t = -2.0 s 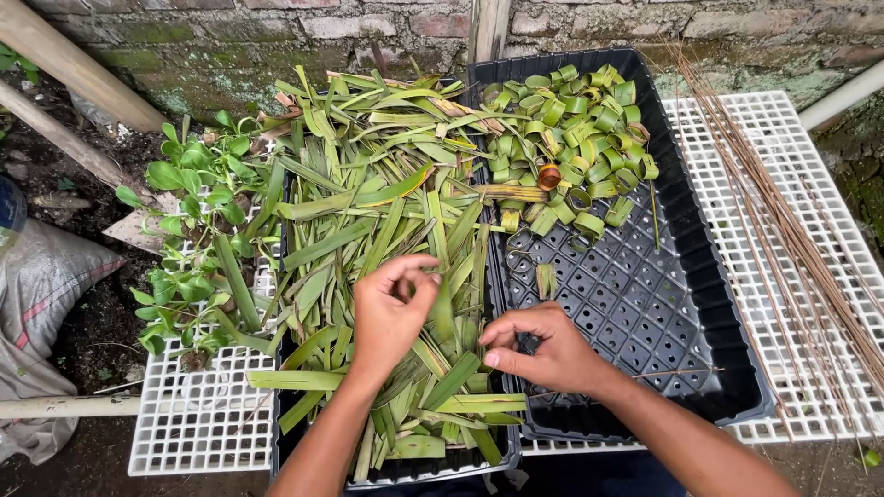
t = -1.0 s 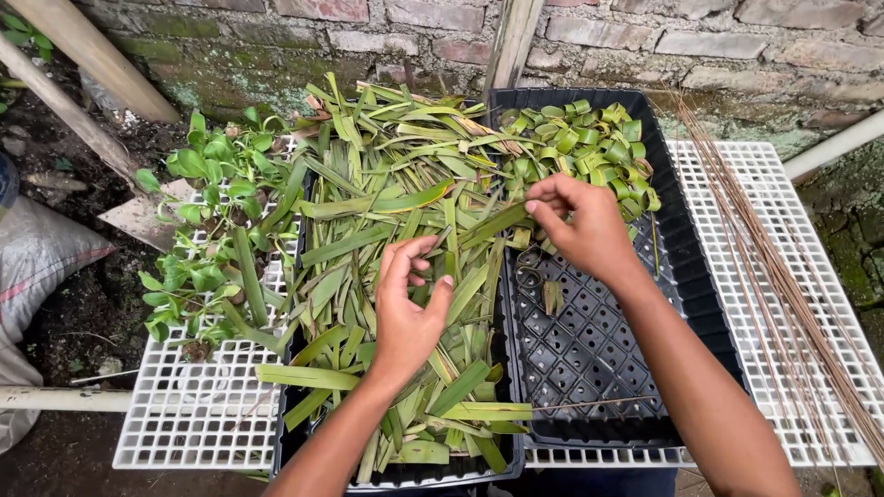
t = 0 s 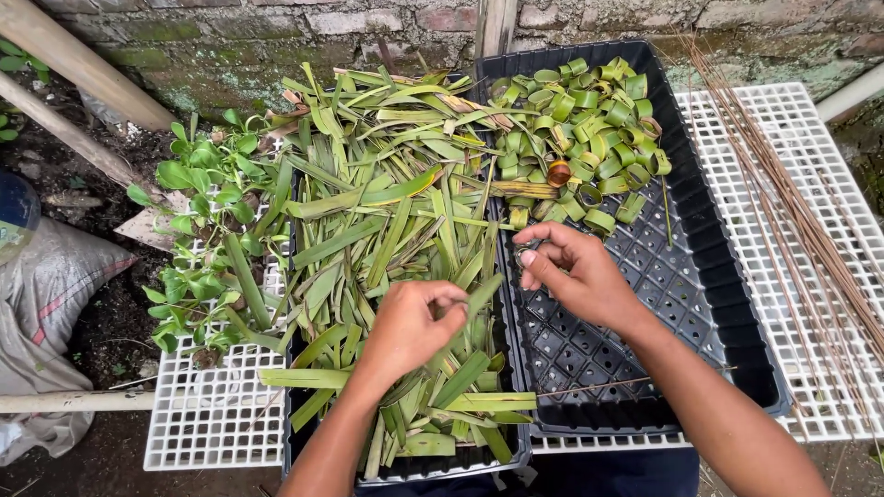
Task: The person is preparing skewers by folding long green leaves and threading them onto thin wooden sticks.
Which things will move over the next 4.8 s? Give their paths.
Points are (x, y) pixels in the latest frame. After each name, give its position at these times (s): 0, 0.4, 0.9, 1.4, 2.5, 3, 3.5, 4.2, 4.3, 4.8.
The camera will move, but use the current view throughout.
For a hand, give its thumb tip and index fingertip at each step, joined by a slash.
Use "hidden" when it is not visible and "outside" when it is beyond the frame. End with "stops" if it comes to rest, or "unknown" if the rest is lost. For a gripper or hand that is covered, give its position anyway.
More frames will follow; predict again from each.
olive green leaf strip: (477, 302) (465, 276) (465, 276) (465, 276) (465, 276) (465, 276) hidden hidden hidden hidden
green leaf strip with orange edge: (403, 188) (403, 188) (393, 202) (398, 203) (416, 281) (428, 341) hidden hidden hidden hidden
broad light green leaf strip: (325, 206) (325, 206) (325, 206) (325, 206) (325, 206) (325, 206) (315, 204) (347, 219) (359, 230) (371, 266)
left hand: (461, 319)/(473, 312) (461, 330)/(449, 291) (451, 329)/(442, 294) (458, 332)/(448, 298) (395, 260)/(408, 264) (442, 317)/(439, 288) (442, 331)/(431, 300) (448, 332)/(428, 304) (449, 333)/(430, 309) (454, 333)/(435, 289)
right hand: (526, 256)/(514, 240) (441, 199)/(427, 188) (426, 198)/(427, 188) (440, 209)/(447, 199) (483, 342)/(471, 322) (471, 406)/(457, 390) (356, 207)/(338, 192) (377, 187)/(374, 193) (401, 196)/(392, 209) (395, 199)/(390, 194)

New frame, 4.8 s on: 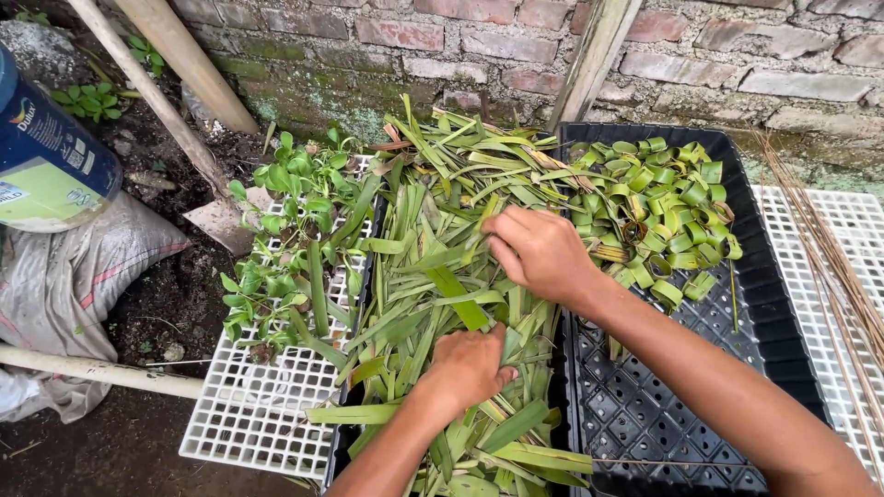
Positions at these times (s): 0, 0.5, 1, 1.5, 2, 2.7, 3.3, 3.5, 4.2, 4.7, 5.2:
broad light green leaf strip: (456, 295) (447, 293) (506, 293) (556, 352) (564, 357) (531, 351) (519, 414) stops
narrow bright green leaf strip: hidden hidden hidden (540, 321) (542, 327) (636, 322) hidden hidden hidden hidden hidden
dark green leaf strip: hidden hidden hidden hidden hidden hidden hidden hidden (450, 179) (465, 248) hidden
left hand: (518, 376)/(500, 329) (515, 380)/(492, 359) (504, 354)/(503, 336) (559, 348)/(549, 371) (560, 351)/(561, 369) (531, 353)/(530, 369) (478, 279)/(484, 285) (451, 209)/(452, 208) (426, 164)/(429, 171) (462, 207)/(468, 210) (505, 221)/(523, 143)
right hand: (492, 237)/(487, 232) (469, 330)/(472, 309) (530, 352)/(540, 332) (555, 366)/(554, 358) (574, 353)/(561, 346) (642, 323)/(635, 326) (578, 362)/(577, 389) (573, 385)/(576, 404) (562, 391)/(561, 401) (556, 403)/(551, 404) (552, 405)/(548, 406)

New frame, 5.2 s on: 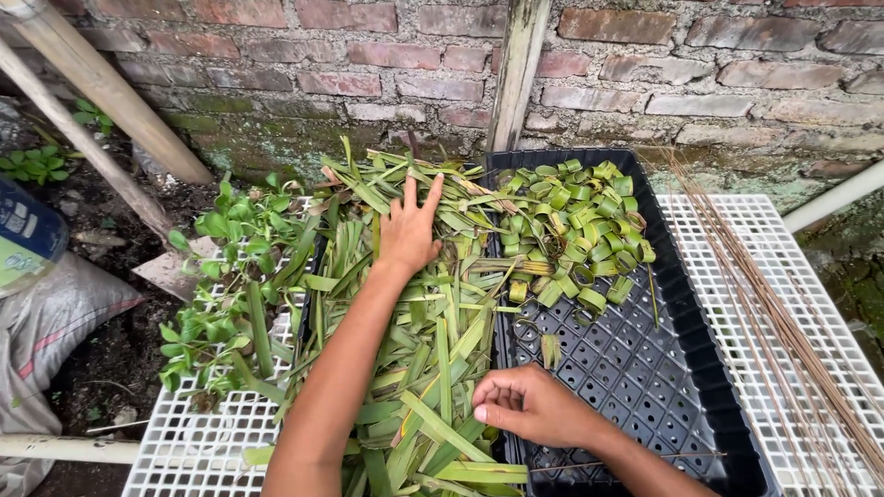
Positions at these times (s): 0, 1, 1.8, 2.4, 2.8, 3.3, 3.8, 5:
yellow-edged leaf strip for a ring: hidden hidden hidden (465, 247) (476, 331) (471, 354) (490, 368) (494, 361)
left hand: (435, 247)/(441, 175) (376, 264)/(409, 244) (395, 190)/(405, 188) (464, 251)/(464, 246) (474, 351)/(476, 339) (465, 356)/(468, 340) (474, 357)/(490, 349) (476, 362)/(477, 345)
right hand: (477, 415)/(475, 416) (475, 425)/(480, 429) (476, 421)/(478, 425) (482, 428)/(476, 433) (493, 384)/(478, 374) (473, 399)/(463, 400) (494, 382)/(505, 347) (505, 375)/(518, 340)

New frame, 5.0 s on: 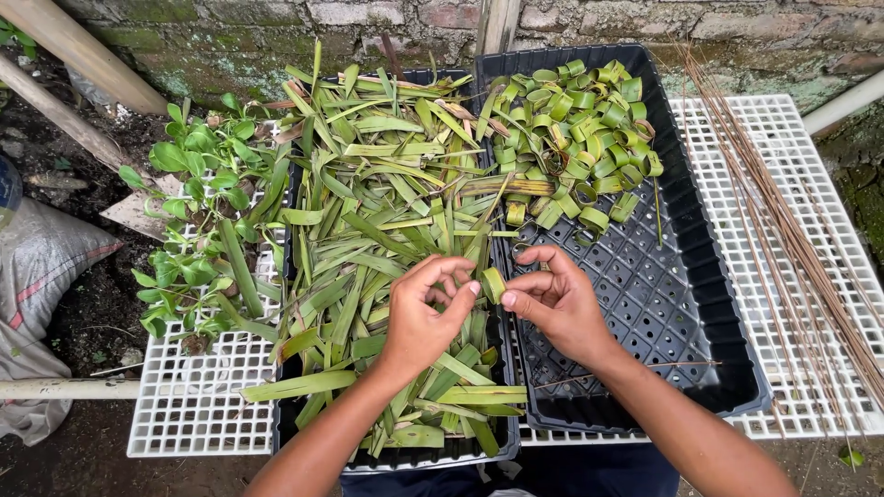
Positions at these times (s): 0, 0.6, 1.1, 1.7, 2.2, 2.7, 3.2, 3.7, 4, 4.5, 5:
yellow-edged leaf strip for a ring: (493, 284) (451, 266) (478, 282) (477, 276) (478, 283) (487, 287) (494, 284) (494, 283) (499, 293) (498, 304) (500, 296)
thin wooden stick: (635, 367) (635, 367) (643, 369) (589, 312) (585, 321) (585, 325) (583, 324) (591, 297) (580, 292) (573, 288) (598, 290)
left hand: (474, 286)/(474, 268) (453, 280)/(460, 267) (474, 293)/(482, 278) (470, 290)/(476, 273) (476, 291)/(490, 285) (478, 293)/(493, 292) (482, 298)/(496, 290) (486, 301)/(492, 291) (492, 305)/(497, 303) (490, 313)/(497, 317) (489, 307)/(502, 304)
right hand: (505, 298)/(518, 261) (558, 266)/(563, 241) (547, 390)/(555, 388) (499, 291)/(492, 288) (496, 294)/(493, 296) (501, 297)/(495, 302) (504, 294)/(495, 297) (506, 294)/(501, 291) (505, 301)/(498, 302) (504, 308)/(495, 309) (518, 295)/(508, 299)

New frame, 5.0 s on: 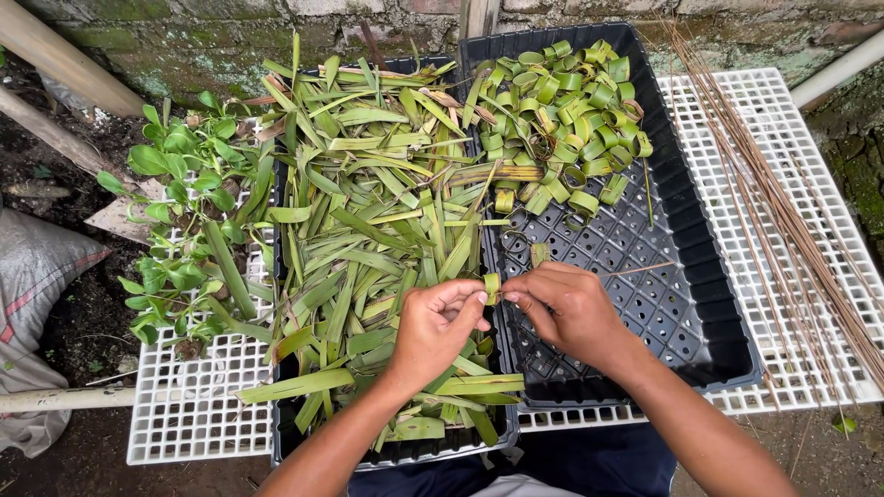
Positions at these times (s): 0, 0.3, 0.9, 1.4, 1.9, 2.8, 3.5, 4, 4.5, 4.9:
yellow-edged leaf strip for a ring: (492, 287) (489, 284) (463, 273) (482, 291) (509, 292) (643, 185) stops
thin wooden stick: (588, 277) (593, 288) (578, 314) (582, 310) (575, 323) (565, 342) (593, 354) stops
green leaf strip for a ring: hidden hidden hidden hidden hidden hidden (408, 40) (511, 181) (522, 239) (507, 230)
left hand: (479, 300)/(492, 297) (489, 303)/(497, 297) (463, 291)/(468, 288) (486, 318)/(491, 321) (505, 336)/(512, 318) (370, 157)/(407, 152) (399, 33)/(410, 30) (506, 147)/(513, 145) (523, 216)/(525, 213) (509, 216)/(505, 204)
right hand: (508, 287)/(498, 291) (508, 292)/(499, 294) (518, 304)/(504, 296) (546, 310)/(539, 303) (511, 325)/(512, 322) (573, 364)/(560, 350) (582, 366)/(563, 343) (539, 258)/(533, 226) (520, 253)/(510, 258) (501, 256)/(493, 246)

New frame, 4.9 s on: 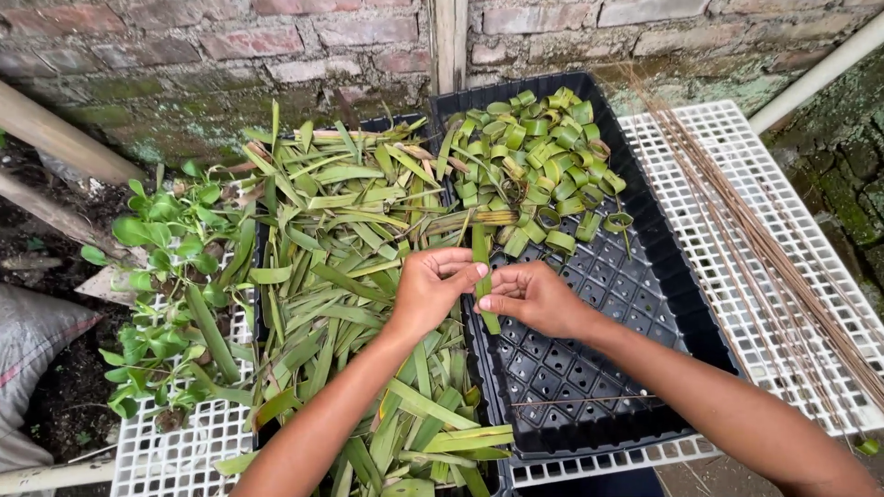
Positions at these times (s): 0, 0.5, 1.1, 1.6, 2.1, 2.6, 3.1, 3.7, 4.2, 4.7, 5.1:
green leaf strip for a ring: (483, 279) (464, 275) (476, 281) (482, 284) (486, 284) (490, 290) (489, 300) (487, 298) (486, 274) (485, 270) (478, 273)
left hand: (483, 266)/(480, 254) (462, 262)/(454, 247) (466, 265)/(472, 255) (462, 278)/(480, 265) (470, 282)/(487, 266) (478, 284)/(497, 272) (478, 288)/(492, 278) (475, 285)/(483, 285) (482, 283)/(484, 277) (489, 283)/(489, 281) (480, 281)/(485, 276)
right hand: (480, 305)/(472, 295) (483, 321)/(470, 288) (486, 294)/(476, 289) (487, 293)/(483, 300) (491, 293)/(497, 306) (488, 289)/(484, 301) (484, 306)/(482, 309) (490, 298)/(482, 310) (496, 285)/(485, 284) (496, 281)/(496, 270) (521, 374)/(523, 369)

